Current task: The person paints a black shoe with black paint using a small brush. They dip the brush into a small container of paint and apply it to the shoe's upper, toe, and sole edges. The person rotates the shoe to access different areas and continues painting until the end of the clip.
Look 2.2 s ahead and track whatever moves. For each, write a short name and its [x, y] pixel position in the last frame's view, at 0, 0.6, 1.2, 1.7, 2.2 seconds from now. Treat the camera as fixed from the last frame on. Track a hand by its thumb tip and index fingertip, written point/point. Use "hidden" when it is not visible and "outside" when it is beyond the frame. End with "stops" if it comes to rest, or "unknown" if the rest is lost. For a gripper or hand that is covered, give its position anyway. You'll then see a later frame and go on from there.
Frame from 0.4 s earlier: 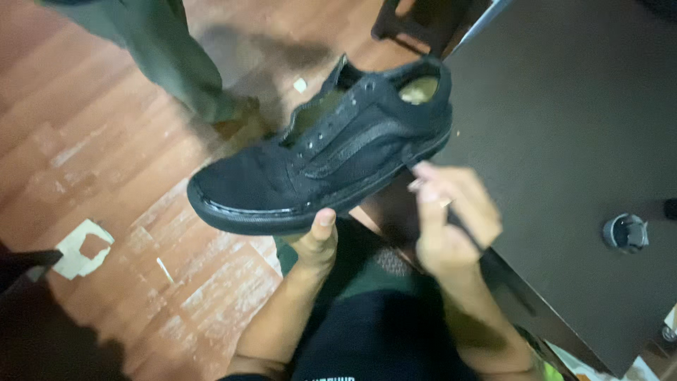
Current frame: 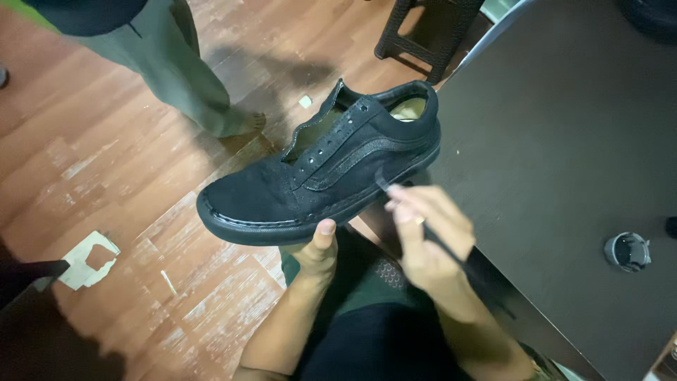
black sneaker without laces: [323, 171] [325, 170] [317, 169] [299, 163] [306, 147]
small black paintbrush: [444, 247] [427, 236] [441, 223] [509, 219] [631, 321]
left hand: [339, 202]/[290, 183] [349, 206]/[285, 186] [337, 200]/[281, 180] [294, 202]/[246, 175] [245, 180]/[255, 145]
right hand: [405, 200]/[391, 191] [386, 194]/[370, 181] [391, 180]/[378, 172] [482, 171]/[470, 166] [640, 274]/[671, 327]

